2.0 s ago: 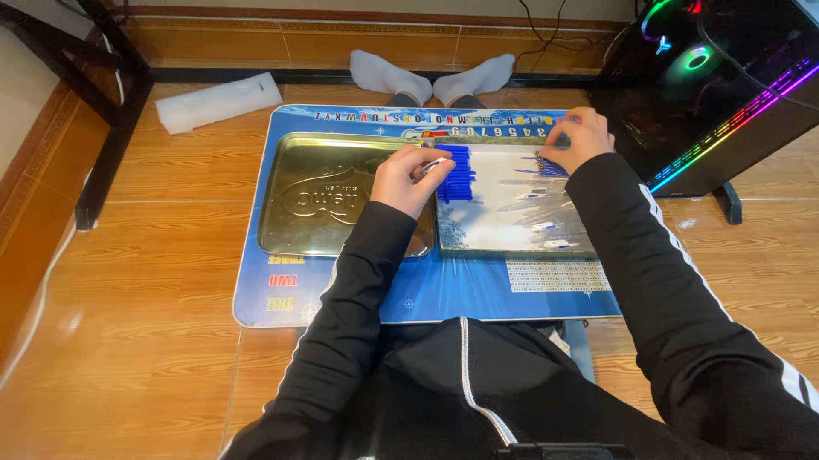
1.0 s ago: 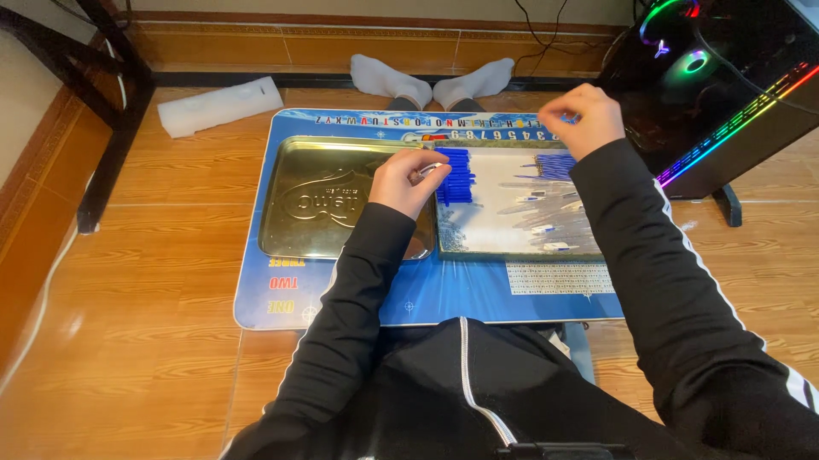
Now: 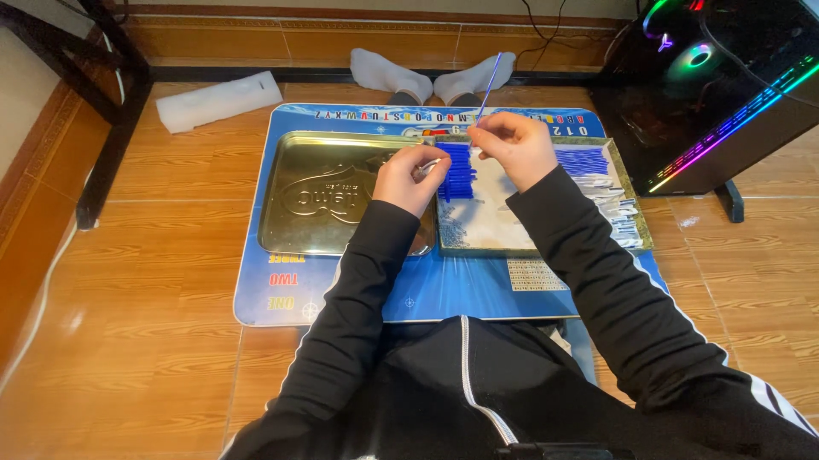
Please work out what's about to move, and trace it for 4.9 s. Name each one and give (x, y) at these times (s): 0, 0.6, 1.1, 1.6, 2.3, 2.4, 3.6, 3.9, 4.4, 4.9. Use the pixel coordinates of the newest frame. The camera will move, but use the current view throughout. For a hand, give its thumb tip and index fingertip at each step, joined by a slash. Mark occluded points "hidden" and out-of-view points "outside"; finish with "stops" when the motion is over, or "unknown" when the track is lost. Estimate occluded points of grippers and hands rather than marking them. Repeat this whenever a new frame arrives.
thin blue ink refill: (489, 87) (494, 105) (482, 116) hidden hidden hidden hidden hidden hidden hidden
blue pen plunger: hidden hidden hidden hidden hidden hidden (466, 140) (462, 135) (447, 147) (445, 146)
left hand: (451, 162)/(448, 153) (449, 154)/(448, 149) (448, 154)/(445, 141) (438, 155)/(426, 136) (437, 156)/(426, 139) (436, 155)/(427, 139) (445, 155)/(444, 143) (443, 154)/(442, 145) (451, 155)/(444, 145) (446, 149)/(436, 145)
right hand: (469, 134)/(475, 132) (464, 132)/(466, 134) (451, 145)/(453, 140) (456, 131)/(449, 118) (447, 170)/(450, 159) (448, 170)/(451, 159) (450, 147)/(449, 139) (451, 139)/(445, 125) (450, 147)/(445, 137) (451, 155)/(431, 134)

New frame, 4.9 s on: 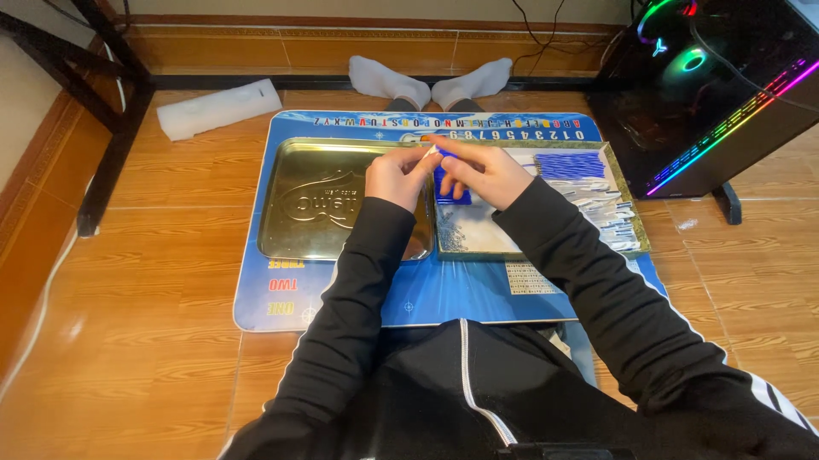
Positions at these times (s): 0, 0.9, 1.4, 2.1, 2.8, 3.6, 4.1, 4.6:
clear pen barrel with white clip: (425, 156) (351, 173) (379, 175) (417, 179) (418, 176) (418, 174) (419, 172) hidden
clear pen barrel with white clip: hidden hidden hidden (528, 205) (553, 156) (507, 146) (488, 137) (443, 138)
left hand: (443, 154)/(434, 150) (349, 176)/(341, 172) (371, 198)/(367, 195) (418, 201)/(411, 198) (418, 191)/(413, 191) (417, 192)/(413, 189) (417, 192)/(413, 187) (435, 145)/(437, 143)
right hand: (447, 160)/(428, 139) (519, 118)/(507, 107) (525, 159)/(522, 154) (538, 207)/(537, 201) (545, 151)/(540, 138) (540, 119)/(537, 110) (534, 119)/(531, 111) (495, 142)/(495, 137)

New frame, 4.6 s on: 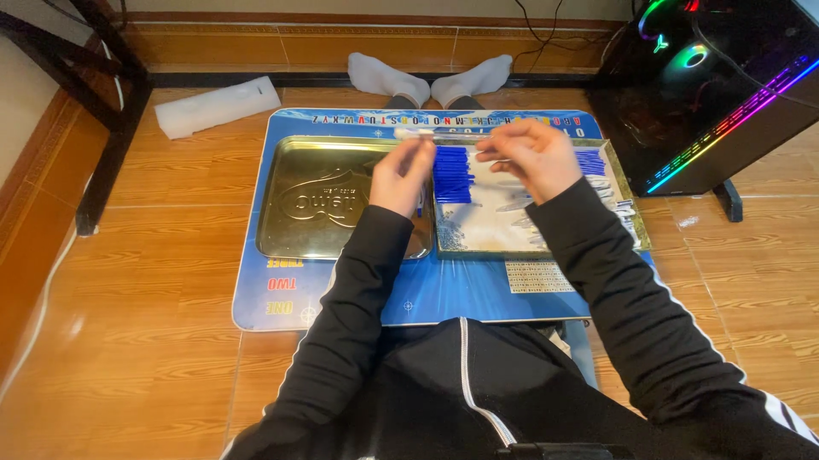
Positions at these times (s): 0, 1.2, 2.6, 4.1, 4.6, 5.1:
clear pen barrel with white clip: (442, 134) (424, 153) (378, 148) (452, 172) (453, 171) (445, 176)
small metal spring: hidden hidden (480, 203) (473, 151) (466, 157) (458, 165)
left hand: (434, 141)/(435, 140) (401, 131)/(406, 151) (356, 127)/(366, 145) (460, 178)/(467, 155) (458, 170)/(467, 151) (454, 173)/(464, 157)
right hand: (494, 139)/(494, 133) (473, 197)/(471, 185) (485, 207)/(486, 198) (477, 150)/(486, 126) (466, 162)/(474, 136) (458, 171)/(463, 157)

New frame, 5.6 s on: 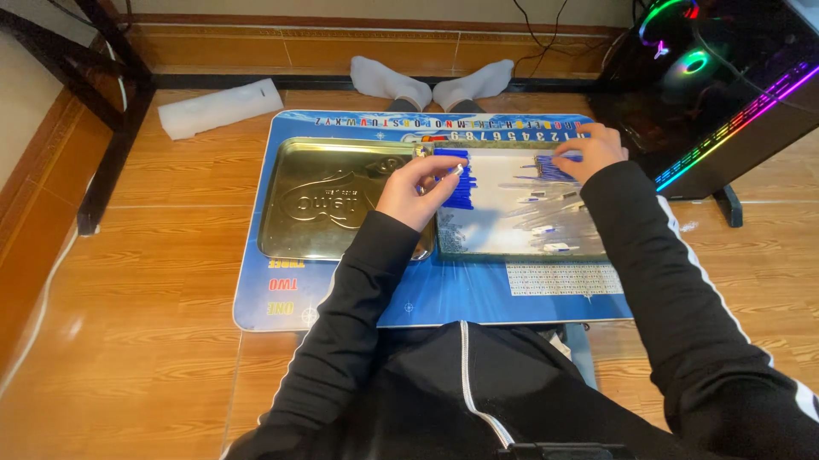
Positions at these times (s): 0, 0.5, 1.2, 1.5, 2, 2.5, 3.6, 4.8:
clear pen barrel with white clip: (445, 176) (444, 181) (440, 183) (433, 184) (443, 190) (443, 193) (429, 183) (427, 192)
thin blue ink refill: hidden hidden hidden (568, 130) (490, 185) (488, 180) hidden hidden
left hand: (458, 176)/(463, 157) (458, 182)/(461, 163) (455, 185)/(458, 167) (454, 182)/(456, 179) (465, 181)/(467, 174) (468, 187)/(467, 179) (455, 177)/(455, 167) (457, 187)/(456, 174)
right hand: (556, 161)/(559, 155) (558, 168)/(562, 163) (559, 162)/(562, 159) (551, 131)/(550, 129) (480, 185)/(473, 180) (502, 151)/(484, 143) (455, 198)/(456, 186) (465, 184)/(458, 177)

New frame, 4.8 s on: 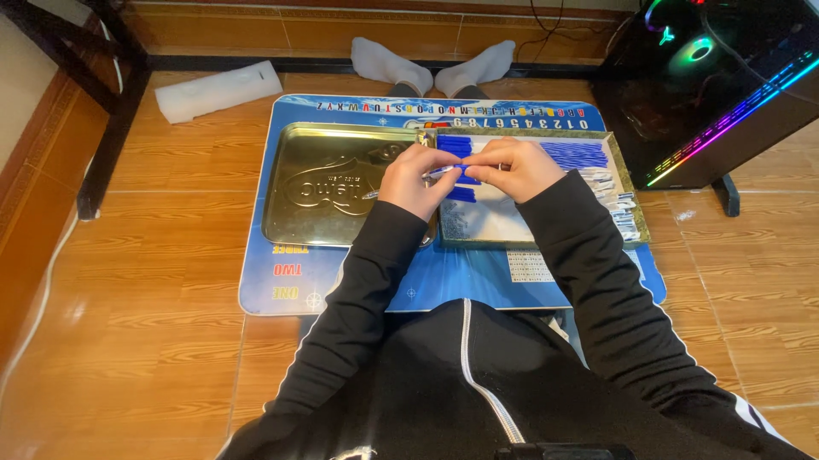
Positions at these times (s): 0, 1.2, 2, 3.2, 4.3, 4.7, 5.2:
clear pen barrel with white clip: (430, 176) (436, 166) (431, 160) (363, 139) (412, 152) (419, 150) (419, 147)
blue pen plunger: (463, 167) (470, 149) (455, 154) hidden hidden hidden hidden
left hand: (460, 172)/(459, 159) (459, 158)/(460, 148) (455, 153)/(450, 127) (366, 142)/(355, 108) (409, 160)/(401, 158) (423, 159)/(417, 162) (426, 156)/(416, 156)
right hand: (468, 169)/(461, 162) (481, 143)/(489, 129) (464, 156)/(455, 153) (475, 168)/(464, 149) (533, 180)/(532, 176) (545, 207)/(545, 196) (549, 210)/(548, 202)

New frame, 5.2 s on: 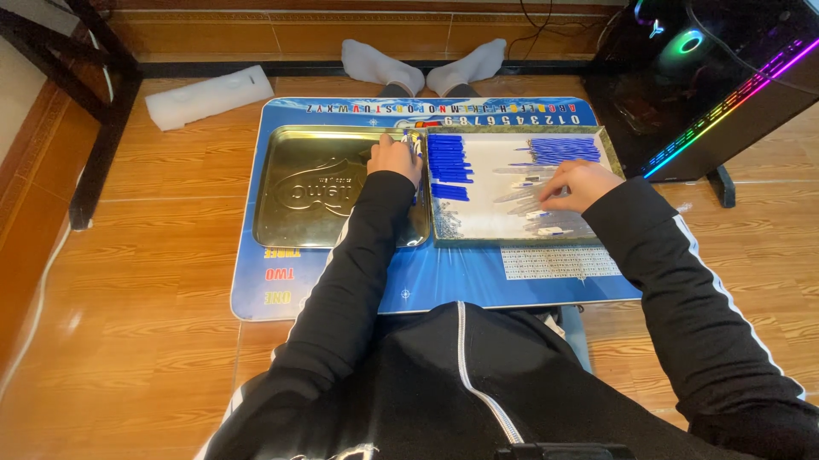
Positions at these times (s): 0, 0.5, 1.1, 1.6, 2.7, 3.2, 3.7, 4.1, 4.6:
clear pen barrel with white clip: (525, 195) (529, 191) (456, 140) (421, 139) (373, 181) (421, 188) (401, 186) (410, 196) (406, 193)
small metal spring: hidden hidden hidden hidden (459, 181) (439, 188) stops
left hand: (416, 157)/(407, 158) (411, 152)/(405, 139) (427, 161)/(428, 146) (395, 163)/(394, 151) (365, 143)/(376, 133) (439, 188)/(441, 179) (421, 175)/(417, 181) (430, 189)/(428, 189) (429, 182)/(430, 180)
right hand: (541, 207)/(540, 199) (547, 194)/(548, 191) (494, 146)/(490, 127) (451, 231)/(449, 215) (461, 184)/(460, 175) (445, 192)/(441, 181) (447, 213)/(444, 203) (442, 221)/(441, 210) (434, 198)/(431, 191)

